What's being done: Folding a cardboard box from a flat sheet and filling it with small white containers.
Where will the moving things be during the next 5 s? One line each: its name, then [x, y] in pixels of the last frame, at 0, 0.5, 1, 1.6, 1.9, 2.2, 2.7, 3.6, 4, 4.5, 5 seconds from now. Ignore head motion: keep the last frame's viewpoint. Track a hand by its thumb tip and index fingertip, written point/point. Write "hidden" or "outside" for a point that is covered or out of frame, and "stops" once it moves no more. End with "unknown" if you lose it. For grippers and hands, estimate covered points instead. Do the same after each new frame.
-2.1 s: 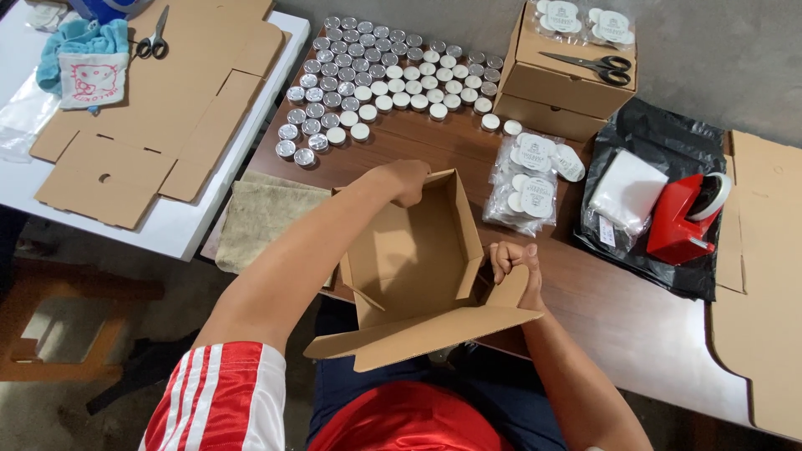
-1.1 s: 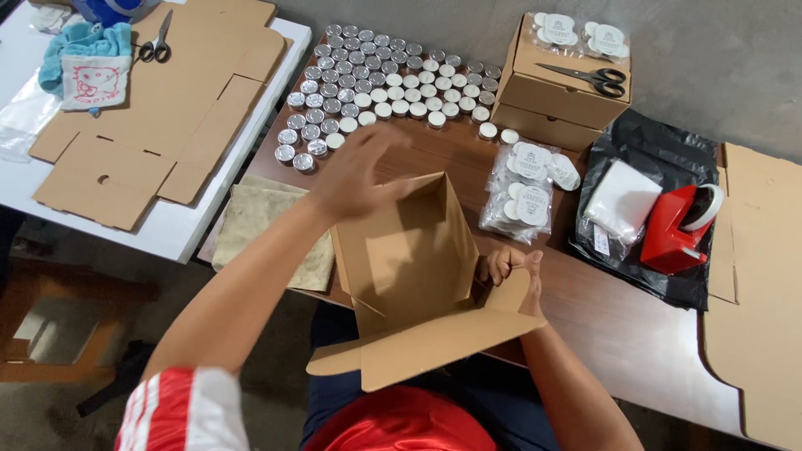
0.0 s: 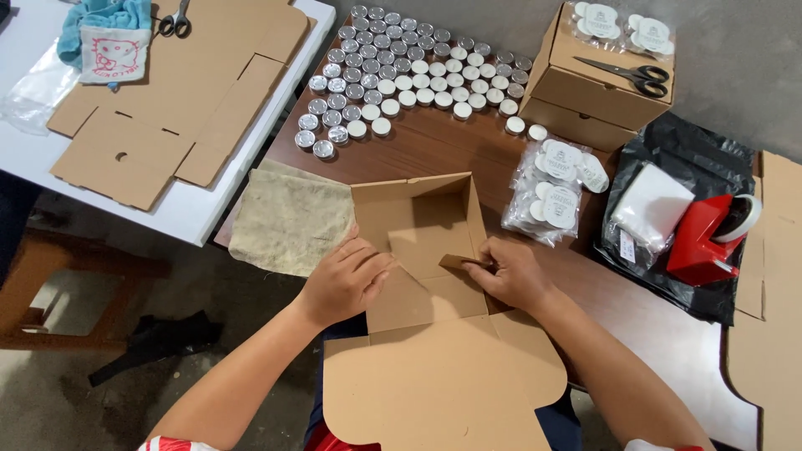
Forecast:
brown cardboard mailer box: [429, 298] [429, 300] [426, 302] [428, 293] [432, 303] [438, 308] [442, 302] [442, 271] [439, 239] [447, 219] [448, 197]
left hand: [389, 271]/[388, 263] [367, 257]/[380, 262] [312, 321]/[324, 305] [334, 335]/[331, 300] [382, 384]/[353, 280] [400, 376]/[391, 303] [383, 328]/[387, 287] [394, 314]/[355, 241] [408, 294]/[389, 221] [406, 269]/[394, 204] [390, 241]/[366, 191]
right hand: [467, 265]/[486, 260] [483, 253]/[487, 244] [538, 306]/[528, 284] [511, 303]/[512, 280] [500, 281]/[501, 272] [506, 312]/[501, 290] [534, 304]/[501, 283] [529, 249]/[509, 236] [524, 264]/[490, 229] [515, 227]/[502, 248] [499, 218]/[494, 210]

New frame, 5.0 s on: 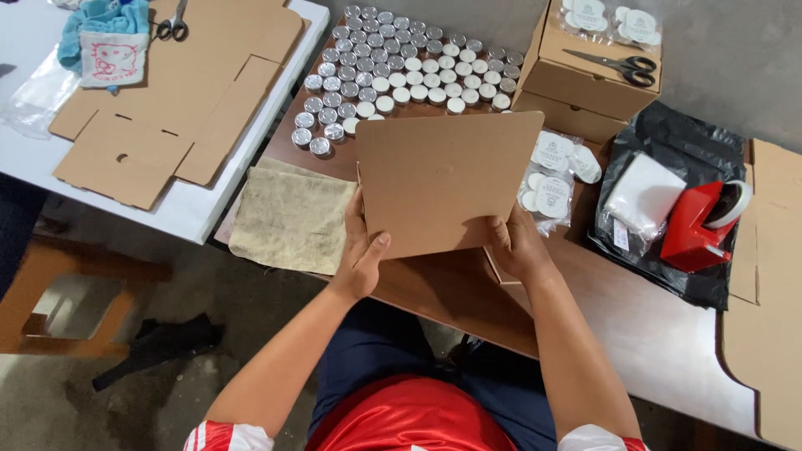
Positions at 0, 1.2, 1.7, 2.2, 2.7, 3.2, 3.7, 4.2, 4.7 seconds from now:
brown cardboard mailer box: [441, 188] [405, 197] [463, 254] [466, 304] [449, 279] [472, 246] [473, 214] [469, 214] [464, 217]
left hand: [386, 232]/[362, 185] [379, 250]/[369, 224] [441, 343]/[398, 272] [440, 369]/[408, 283] [433, 386]/[407, 326] [446, 324]/[419, 299] [413, 295]/[418, 276] [407, 215]/[383, 182] [393, 215]/[414, 169]
right hand: [490, 206]/[486, 200] [513, 270]/[506, 276] [506, 292]/[542, 225] [542, 260]/[524, 230] [501, 382]/[500, 277] [512, 303]/[558, 240] [544, 231]/[559, 176] [524, 224]/[538, 193] [525, 223]/[526, 225]

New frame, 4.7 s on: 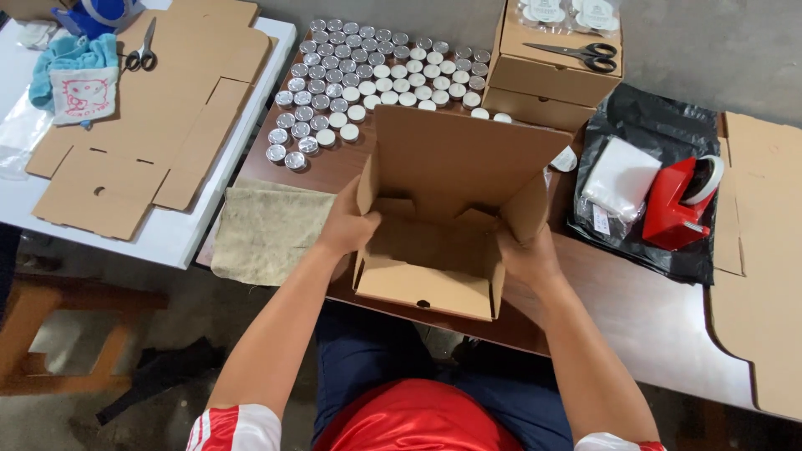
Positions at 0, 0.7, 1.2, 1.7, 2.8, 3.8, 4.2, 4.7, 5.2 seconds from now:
brown cardboard mailer box: [441, 215] [441, 214] [442, 218] [441, 222] [447, 207] [445, 213] [443, 216] [426, 209] [399, 212]
left hand: [371, 220]/[387, 173] [376, 216]/[387, 185] [377, 220]/[385, 181] [374, 204]/[380, 177] [384, 211]/[376, 192] [388, 318]/[392, 311] [386, 318]/[393, 313] [376, 316]/[382, 322] [371, 311]/[383, 313]
right hand: [500, 216]/[501, 217] [500, 227]/[500, 223] [495, 213]/[500, 211] [497, 234]/[502, 238] [437, 347]/[448, 283] [459, 324]/[457, 321] [458, 331]/[454, 321] [416, 352]/[420, 310] [418, 336]/[434, 299]

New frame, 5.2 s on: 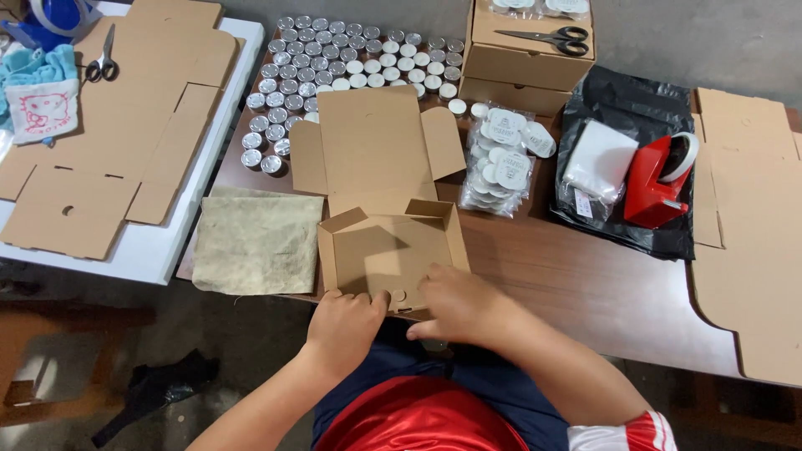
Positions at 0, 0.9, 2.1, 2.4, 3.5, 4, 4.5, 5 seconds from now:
clear packet of white tealights: [506, 172] [510, 176] [359, 243] [360, 259] stops
clear packet of white tealights: hidden hidden [493, 180] [493, 180] [464, 196] [410, 250] stops
left hand: [361, 312]/[373, 313] [374, 315]/[374, 315] [372, 308]/[370, 318] [373, 307]/[372, 318] [373, 304]/[372, 318] [375, 310]/[373, 316] [395, 316]/[381, 314] [392, 321]/[375, 313]
right hand: [410, 334]/[424, 295] [526, 170]/[530, 172] [377, 254]/[370, 236] [378, 262]/[371, 255] [447, 224]/[462, 174] [420, 276]/[404, 239] [481, 210]/[486, 172] [474, 217]/[486, 175]

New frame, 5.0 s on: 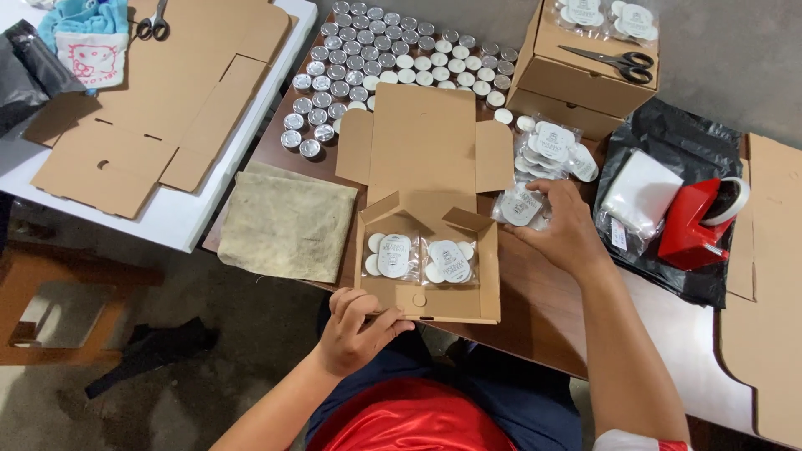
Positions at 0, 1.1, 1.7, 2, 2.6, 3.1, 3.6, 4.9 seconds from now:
clear packet of white tealights: [449, 262] [449, 262] [446, 294] [450, 291] [450, 291] [450, 291] hidden hidden
clear packet of white tealights: [520, 207] [386, 286] stops
clear packet of white tealights: hidden [522, 206] [522, 206] [518, 206] [520, 214] [528, 218] [445, 283] [453, 291]
clear packet of white tealights: [550, 140] [550, 140] [550, 140] [550, 140] [550, 140] [550, 140] [550, 140] [535, 154]
right hand: [508, 232]/[526, 191] [391, 294]/[371, 256] [433, 281]/[430, 274] [510, 204]/[509, 184] [517, 237]/[527, 196] [529, 246]/[538, 196] [459, 315]/[432, 250] [529, 185]/[540, 123]

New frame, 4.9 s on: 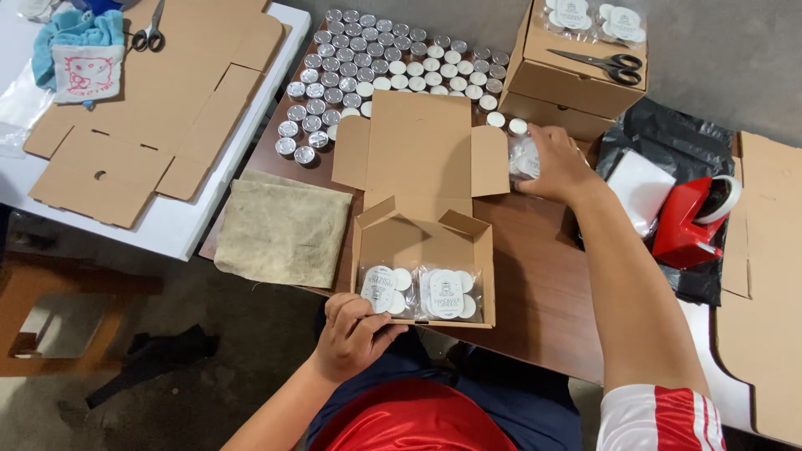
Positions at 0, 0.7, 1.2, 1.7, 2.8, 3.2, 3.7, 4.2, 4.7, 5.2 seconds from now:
clear packet of white tealights: [526, 155] [468, 201] [387, 240] [390, 241] [390, 241] [390, 241] [390, 241] [395, 239] [397, 243] [391, 246]
clear packet of white tealights: hidden [526, 168] [526, 168] [526, 168] [540, 183] [385, 280] [386, 292] stops
left hand: [405, 327]/[384, 319] [406, 328]/[384, 319] [405, 326]/[384, 320] [405, 326]/[383, 321] [406, 326]/[384, 320] [404, 325]/[381, 320] [407, 332]/[383, 319] [400, 264]/[400, 230] [402, 246]/[406, 217] [388, 215]/[391, 202]
right hand: [522, 186]/[531, 125] [457, 227]/[449, 181] [386, 275]/[373, 211] [394, 251]/[387, 200] [536, 214]/[535, 168] [394, 311]/[383, 254] [443, 279]/[440, 218] [456, 261]/[452, 251] [447, 316]/[444, 267] [452, 244]/[451, 230]

